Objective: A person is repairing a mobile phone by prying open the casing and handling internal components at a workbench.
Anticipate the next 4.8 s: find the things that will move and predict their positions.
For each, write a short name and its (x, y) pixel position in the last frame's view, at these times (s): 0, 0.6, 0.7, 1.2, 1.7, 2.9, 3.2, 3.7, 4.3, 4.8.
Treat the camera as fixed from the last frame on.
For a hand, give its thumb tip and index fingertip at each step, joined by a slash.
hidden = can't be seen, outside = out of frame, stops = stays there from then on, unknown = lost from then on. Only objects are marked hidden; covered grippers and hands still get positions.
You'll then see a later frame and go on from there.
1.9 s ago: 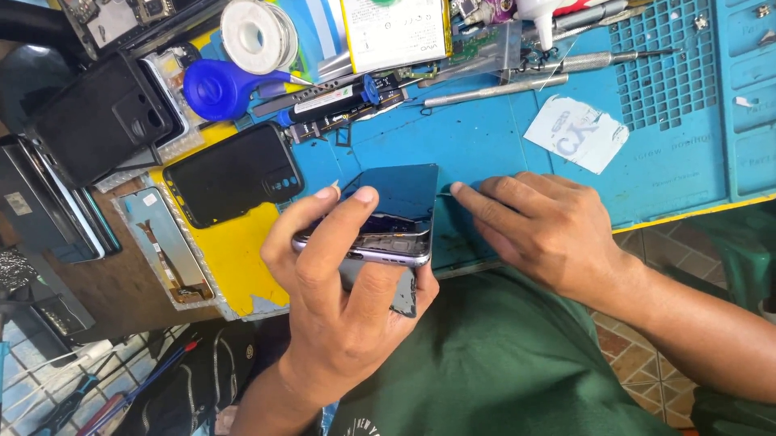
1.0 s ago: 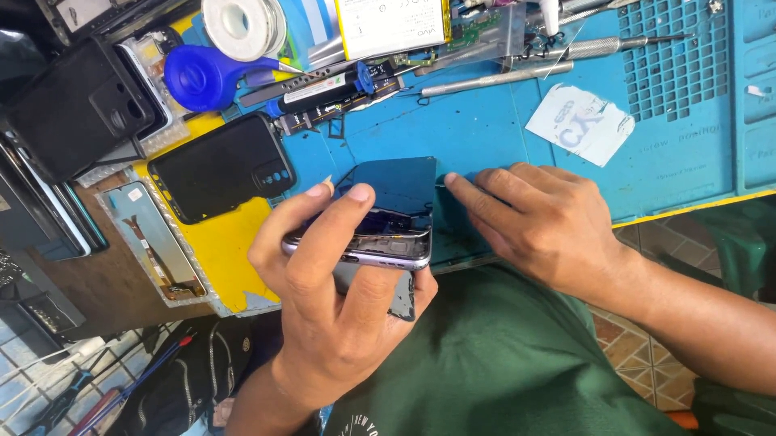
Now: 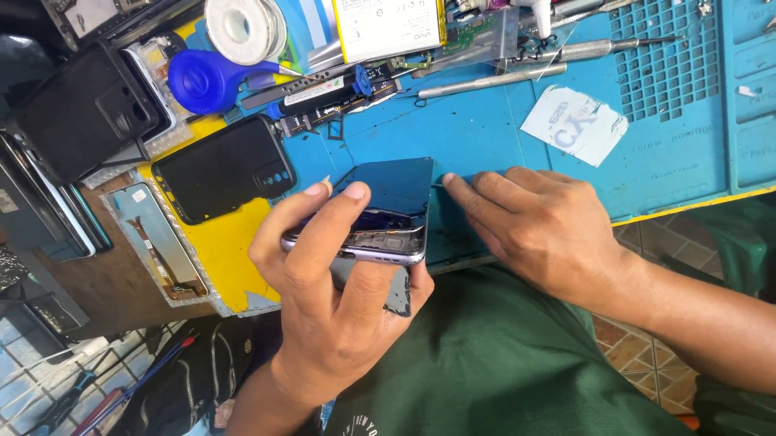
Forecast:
grey phone back cover: (398, 291) (395, 292) (397, 292) (399, 290) (399, 293) (397, 294) (395, 297) (398, 294) (399, 296) (398, 272)
left hand: (406, 242)/(379, 259) (407, 248)/(378, 261) (408, 249)/(378, 262) (409, 249)/(383, 253) (410, 250)/(387, 253) (405, 252)/(384, 254) (394, 250)/(385, 250) (400, 250)/(383, 251) (402, 255)/(389, 250) (427, 255)/(387, 251)
right hand: (471, 207)/(450, 180) (475, 206)/(451, 182) (475, 206)/(450, 183) (471, 205)/(448, 180) (470, 211)/(448, 179) (469, 210)/(449, 179) (469, 206)/(452, 182) (466, 202)/(447, 183) (469, 206)/(448, 174) (566, 143)/(549, 112)

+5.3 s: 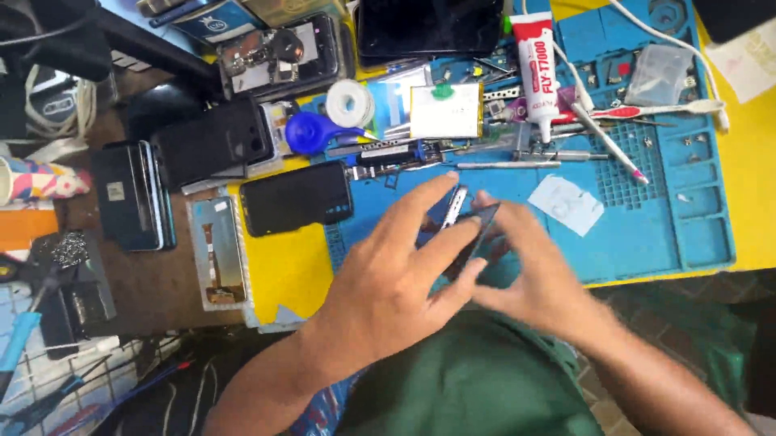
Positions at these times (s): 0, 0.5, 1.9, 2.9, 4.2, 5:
opened smartphone body: (449, 216) (461, 245) (422, 275) (375, 277) (161, 315) (293, 388)
grey phone back cover: (475, 240) (479, 245) (495, 254) (528, 203) (567, 176) (294, 193)
left hand: (477, 258)/(472, 224) (478, 275)/(462, 199) (461, 269)/(415, 233) (422, 281)/(359, 239) (150, 330)/(129, 284) (260, 378)/(300, 334)
right hand: (464, 277)/(478, 196) (472, 284)/(476, 221) (458, 248)/(463, 245) (477, 236)/(486, 276) (560, 231)/(559, 222) (298, 180)/(291, 173)

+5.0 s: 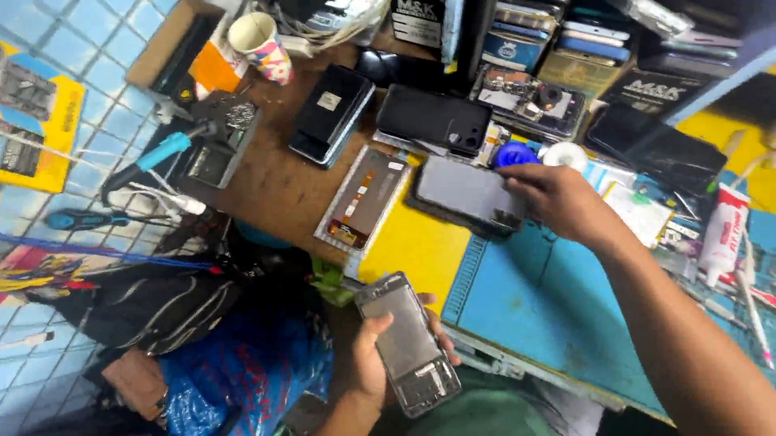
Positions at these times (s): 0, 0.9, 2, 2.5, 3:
opened smartphone body: (407, 344) (630, 206) (596, 199) (624, 249) (603, 204)
left hand: (389, 316)/(434, 303) (606, 144)/(693, 173) (563, 141)/(662, 168) (613, 181)/(696, 244) (563, 143)/(676, 174)
right hand: (513, 185)/(498, 177) outside outside outside outside

